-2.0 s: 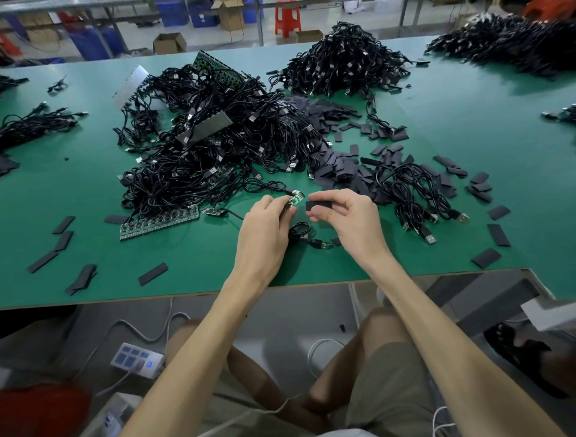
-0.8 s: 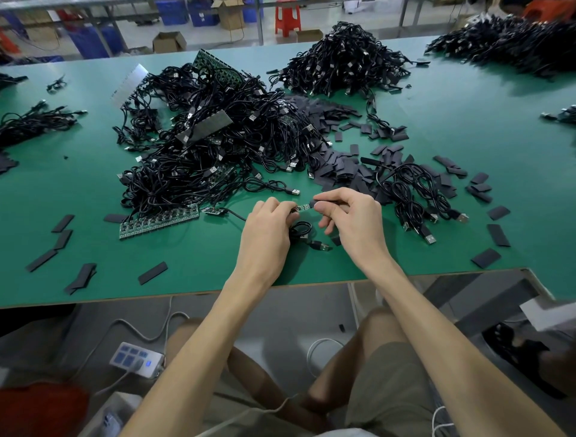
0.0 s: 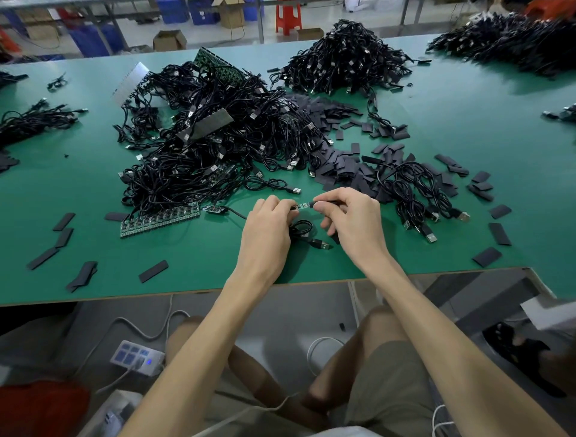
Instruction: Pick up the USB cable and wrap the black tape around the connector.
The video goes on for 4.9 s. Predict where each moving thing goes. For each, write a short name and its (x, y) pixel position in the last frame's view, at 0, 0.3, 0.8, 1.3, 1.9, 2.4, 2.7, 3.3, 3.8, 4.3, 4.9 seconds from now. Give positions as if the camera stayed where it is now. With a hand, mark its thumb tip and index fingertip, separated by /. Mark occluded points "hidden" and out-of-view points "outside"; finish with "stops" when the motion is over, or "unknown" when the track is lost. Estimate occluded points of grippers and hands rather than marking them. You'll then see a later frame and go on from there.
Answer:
coiled black USB cable with small circuit board: (301, 230) (300, 230) (301, 231) (299, 232) (297, 234) (297, 235) (296, 236) (297, 237) (297, 236) (295, 235) (289, 235)
flat black tape sleeve: (318, 205) (316, 205) (315, 206) (314, 206) (308, 210) (308, 209) (309, 210) (305, 210) (304, 211) (305, 210) (303, 206)
right hand: (320, 203)/(316, 202) (317, 206)/(313, 203) (314, 208)/(308, 203) (309, 210)/(307, 201) (305, 215)/(303, 205) (307, 212)/(306, 203) (306, 213)/(305, 204) (304, 213)/(306, 203) (302, 216)/(304, 206) (298, 217)/(303, 201) (305, 211)/(310, 200)

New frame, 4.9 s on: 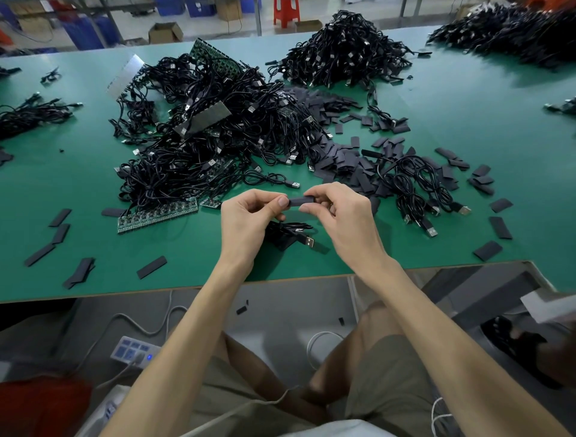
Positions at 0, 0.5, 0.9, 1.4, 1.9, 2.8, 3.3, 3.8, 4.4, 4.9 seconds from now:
coiled black USB cable with small circuit board: (288, 231) (287, 231) (286, 231) (288, 234) (312, 203) (378, 160) (408, 169) (407, 176) (407, 176) hidden
flat black tape sleeve: (301, 201) (301, 203) (299, 203) (301, 201) (334, 177) (352, 161) (435, 140) hidden hidden hidden
coiled black USB cable with small circuit board: (215, 205) (215, 205) (215, 205) (215, 205) (215, 205) (215, 205) (215, 205) (215, 205) (286, 222) (318, 195)
left hand: (285, 201)/(284, 200) (284, 203)/(284, 201) (285, 204)/(283, 201) (291, 202)/(287, 199) (300, 210)/(301, 199) (354, 155)/(365, 157) (397, 168)/(393, 177) (390, 136)/(384, 163) (292, 235)/(287, 221) (304, 200)/(304, 197)
right hand: (304, 206)/(309, 195) (303, 207)/(307, 197) (304, 207)/(308, 197) (311, 197)/(308, 198) (346, 177)/(342, 179) (330, 185)/(325, 194) (339, 200)/(333, 202) (332, 208)/(326, 206) (332, 189)/(326, 182) (327, 183)/(327, 177)

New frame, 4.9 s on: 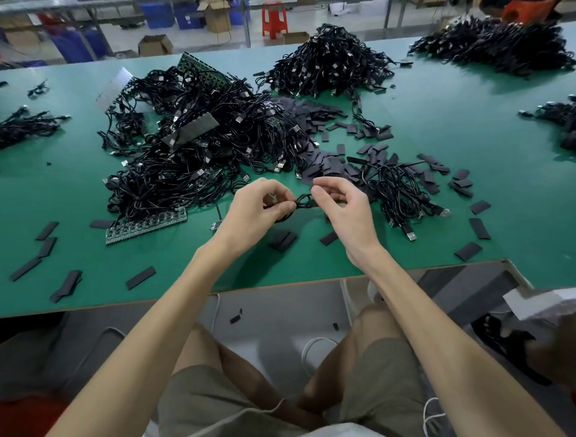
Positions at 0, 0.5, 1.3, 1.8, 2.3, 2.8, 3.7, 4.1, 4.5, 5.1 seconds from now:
coiled black USB cable with small circuit board: (300, 202) (303, 208) (326, 193) (302, 198) (287, 174) (294, 184) (294, 187) (296, 188) (305, 180) (287, 203)
coiled black USB cable with small circuit board: (245, 185) (245, 185) (248, 186) (249, 185) (256, 179) (256, 184) (256, 186) (254, 180) (247, 182) (244, 181)
left hand: (292, 206)/(292, 204) (278, 215)/(285, 218) (266, 218)/(265, 197) (254, 204)/(255, 203) (262, 210)/(262, 204) (284, 218)/(280, 214) (281, 222)/(281, 218) (274, 214)/(273, 211) (253, 211)/(251, 209) (282, 214)/(277, 201)
right hand: (314, 189)/(314, 184) (326, 182)/(322, 189) (363, 178)/(353, 179) (337, 179)/(331, 182) (296, 209)/(330, 157) (289, 217)/(292, 207) (289, 220)/(292, 216) (291, 218)/(296, 216) (304, 198)/(306, 194) (290, 207)/(282, 204)

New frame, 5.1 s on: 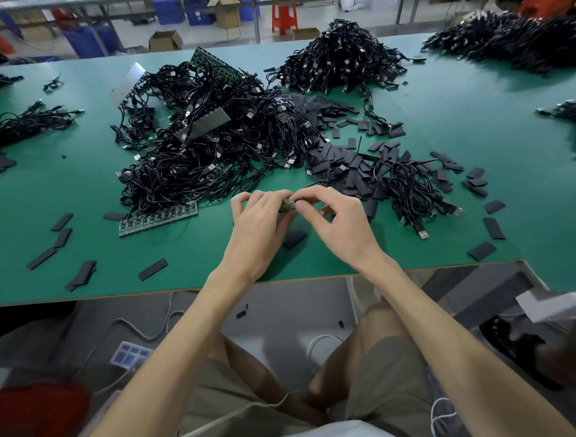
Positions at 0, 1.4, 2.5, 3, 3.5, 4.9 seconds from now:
coiled black USB cable with small circuit board: (304, 196) (302, 193) (269, 187) stops
flat black tape sleeve: hidden (324, 195) (328, 202) (315, 198) (307, 204) (304, 209)
left hand: (292, 210)/(288, 197) (275, 200)/(281, 202) (288, 212)/(287, 219) (282, 208)/(284, 214) (272, 208)/(279, 211) (264, 211)/(281, 214)
right hand: (300, 203)/(292, 200) (313, 208)/(311, 179) (325, 202)/(327, 198) (313, 200)/(309, 197) (308, 205)/(303, 201) (307, 207)/(301, 204)

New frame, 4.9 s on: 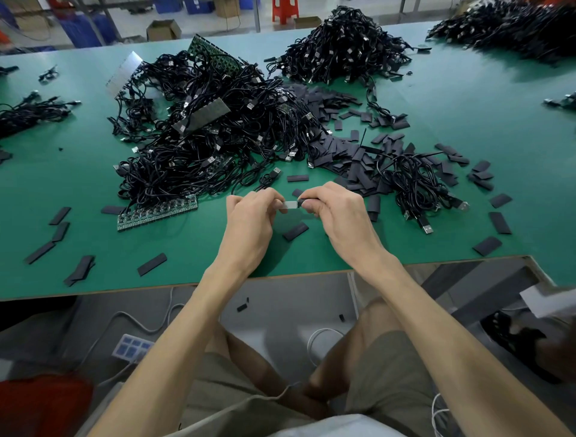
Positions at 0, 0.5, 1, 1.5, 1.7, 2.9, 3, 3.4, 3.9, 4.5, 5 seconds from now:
coiled black USB cable with small circuit board: (266, 180) (266, 180) (262, 182) (258, 178) (258, 178) (256, 179) (255, 179) (254, 179) (254, 176) (255, 181) (255, 181)
left hand: (265, 205)/(282, 208) (257, 209)/(280, 207) (267, 207)/(285, 209) (284, 202)/(286, 197) (282, 202)/(284, 201) (288, 211)/(289, 208) (290, 210)/(289, 207) (281, 212)/(285, 212) (280, 205)/(281, 203) (285, 211)/(289, 207) (290, 212)/(288, 209)
right hand: (309, 200)/(303, 197) (301, 208)/(297, 202) (299, 208)/(300, 198) (304, 202)/(304, 195) (302, 208)/(300, 198) (297, 211)/(294, 206) (299, 209)/(295, 207) (296, 210)/(293, 211) (298, 210)/(300, 203) stops

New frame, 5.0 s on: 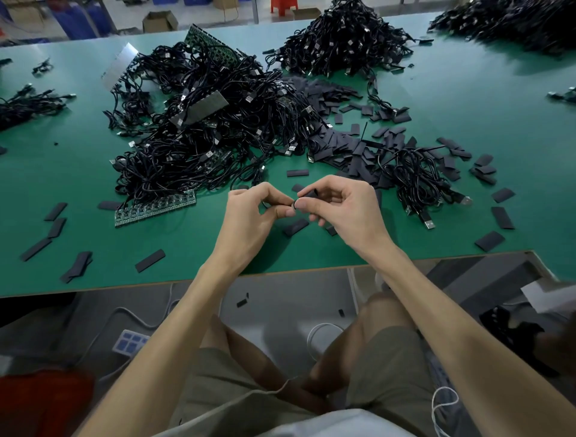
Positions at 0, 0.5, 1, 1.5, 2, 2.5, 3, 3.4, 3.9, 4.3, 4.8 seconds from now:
coiled black USB cable with small circuit board: (255, 176) (253, 174) (253, 174) (252, 175) (252, 174) (252, 175) (252, 175) (252, 176) (253, 176) (277, 194) (302, 125)
flat black tape sleeve: (307, 196) (298, 205) (295, 201) (296, 205) (296, 202) (295, 205) (304, 197) (303, 201) (302, 201) (318, 182) (284, 54)
left hand: (290, 208)/(289, 204) (285, 203)/(286, 199) (284, 198)/(290, 194) (280, 198)/(286, 195) (286, 202)/(288, 198) (287, 208)/(285, 205) (291, 207)/(285, 202) (290, 209)/(287, 206) (295, 208)/(286, 204) (276, 200)/(284, 193) (305, 127)/(313, 119)
right hand: (298, 203)/(302, 198) (292, 211)/(297, 206) (298, 202)/(295, 204) (294, 209)/(289, 212) (295, 208)/(290, 211) (294, 208)/(287, 209) (302, 203)/(302, 194) (299, 207)/(300, 198) (313, 190)/(303, 191) (332, 176)/(325, 171) (329, 182)/(317, 170)

